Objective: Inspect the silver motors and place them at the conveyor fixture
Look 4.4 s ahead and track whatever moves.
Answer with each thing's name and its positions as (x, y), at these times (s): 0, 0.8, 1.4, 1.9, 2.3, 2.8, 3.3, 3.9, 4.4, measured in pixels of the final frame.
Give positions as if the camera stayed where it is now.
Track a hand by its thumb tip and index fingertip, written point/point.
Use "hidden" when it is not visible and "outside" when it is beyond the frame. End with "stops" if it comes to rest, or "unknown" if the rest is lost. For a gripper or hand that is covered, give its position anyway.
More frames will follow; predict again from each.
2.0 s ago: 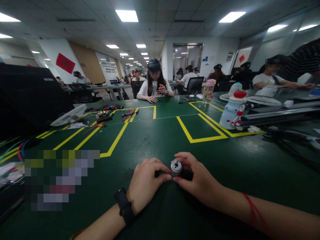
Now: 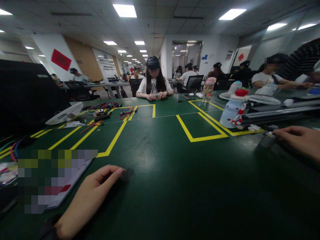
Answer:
silver cylindrical motor: (269, 139) (269, 139) (266, 140) (214, 144) (176, 171) (168, 170) (170, 166) (169, 162) (169, 162)
left hand: (123, 171)/(126, 172) (124, 171)/(125, 173) (123, 172)/(125, 172) (142, 171)/(144, 164) (171, 176)/(175, 164) (169, 179)/(172, 164) (175, 176)/(173, 169) (165, 167)/(174, 155) (166, 162)/(174, 158)
right hand: (275, 132)/(280, 134) (275, 132)/(278, 134) (272, 135)/(276, 133) (221, 141)/(217, 135) (178, 161)/(170, 167) (179, 165)/(173, 166) (176, 175)/(170, 164) (171, 176)/(165, 156) (171, 174)/(169, 146)

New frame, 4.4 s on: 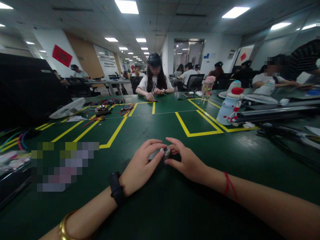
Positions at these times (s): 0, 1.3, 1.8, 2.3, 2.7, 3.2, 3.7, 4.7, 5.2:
silver cylindrical motor: (166, 153) hidden (262, 137) (262, 137) (262, 137) (236, 143) (200, 150) (169, 165) (170, 158)
small metal gear: hidden (164, 162) hidden hidden hidden hidden hidden hidden (170, 154)
left hand: (162, 152)/(170, 148) (130, 152)/(131, 155) (131, 155)/(131, 159) (133, 156)/(133, 159) (132, 156)/(133, 159) (132, 157)/(133, 159) (156, 166)/(155, 148) (172, 163)/(172, 170) (170, 165)/(174, 160)

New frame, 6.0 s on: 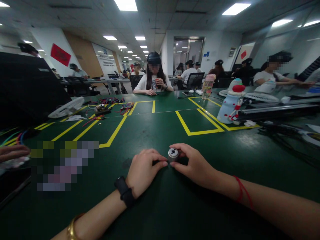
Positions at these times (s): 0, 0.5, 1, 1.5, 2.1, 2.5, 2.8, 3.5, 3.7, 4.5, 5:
silver cylindrical motor: (173, 155) (206, 136) (234, 136) (259, 136) (259, 136) (259, 136) (258, 137) (171, 164) (170, 166) (165, 164) (168, 158)
left hand: (166, 161)/(169, 160) (144, 147)/(146, 143) (124, 147)/(124, 148) (123, 148)/(123, 147) (123, 149)/(123, 147) (122, 149)/(123, 147) (124, 149)/(124, 148) (170, 170)/(174, 157) (170, 173)/(172, 161) (162, 158)/(170, 185) (164, 156)/(166, 148)
right hand: (174, 164)/(170, 149) (204, 140)/(204, 128) (232, 136)/(242, 121) (199, 138)/(196, 137) (264, 129)/(266, 131) (265, 129)/(267, 130) (260, 133)/(265, 129) (172, 152)/(164, 162) (173, 154)/(163, 165) (175, 156)/(168, 154) (168, 168)/(166, 154)

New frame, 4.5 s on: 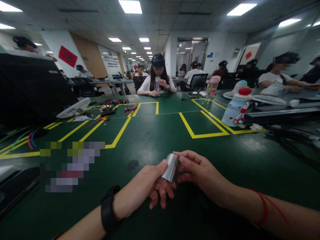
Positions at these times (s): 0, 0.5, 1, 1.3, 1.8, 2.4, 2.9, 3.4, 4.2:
silver cylindrical motor: (170, 167) (173, 161) (172, 163) (175, 161) (213, 135) (237, 135) (254, 135) stops
left hand: (168, 161)/(176, 189) (169, 159)/(171, 152) (169, 153)/(169, 154) (165, 163)/(166, 165) (149, 154)/(149, 153) (133, 155)/(133, 156) (134, 158)/(135, 160) stops
right hand: (181, 160)/(174, 157) (173, 171)/(171, 158) (172, 176)/(171, 151) (176, 172)/(173, 155) (211, 140)/(211, 126) (223, 141)/(224, 128) (193, 151)/(192, 152) (259, 127)/(258, 128) (258, 130)/(259, 129)

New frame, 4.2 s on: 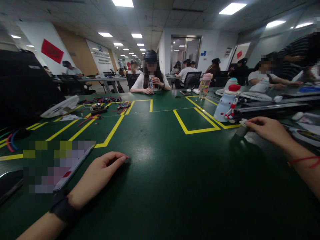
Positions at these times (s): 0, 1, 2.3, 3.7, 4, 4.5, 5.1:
silver cylindrical motor: (242, 129) (242, 129) (198, 142) (164, 160) (165, 160) (173, 153) (240, 128)
left hand: (127, 157)/(129, 159) (123, 158)/(126, 157) (141, 160)/(142, 146) (167, 160)/(170, 157) (160, 152)/(163, 151) (161, 169)/(161, 160) (125, 150)/(125, 151)
right hand: (246, 124)/(247, 124) (240, 125)/(246, 123) (200, 138)/(200, 136) (166, 169)/(169, 151) (167, 171)/(168, 153) (175, 160)/(172, 144) (213, 136)/(217, 121)

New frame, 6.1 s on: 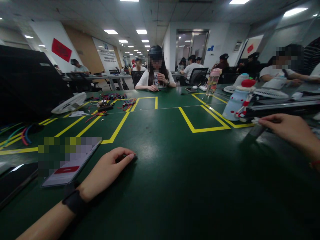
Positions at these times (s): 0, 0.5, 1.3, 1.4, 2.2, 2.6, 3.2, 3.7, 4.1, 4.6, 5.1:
silver cylindrical motor: (257, 129) (257, 129) (256, 128) (257, 128) (178, 168) (165, 150) (174, 155) (174, 160) (177, 158) (254, 127) (264, 131)
small metal gear: hidden hidden hidden hidden hidden hidden (174, 152) (172, 158) (171, 162) (170, 168) (170, 168)
left hand: (136, 155)/(137, 155) (135, 156)/(137, 157) (135, 157)/(136, 158) (135, 157)/(136, 158) (177, 175)/(181, 161) (167, 150)/(163, 153) (177, 168)/(176, 168) (173, 155)/(176, 157) (171, 168)/(170, 168) (133, 150)/(136, 151) (133, 152)/(134, 154)
right hand: (259, 122)/(263, 122) (260, 122)/(262, 121) (258, 126)/(263, 122) (256, 127)/(264, 123) (176, 158)/(169, 168) (186, 141)/(176, 155) (174, 168)/(173, 155) (172, 175)/(174, 152) (174, 171)/(174, 152) (243, 130)/(249, 124) (187, 165)/(182, 149)

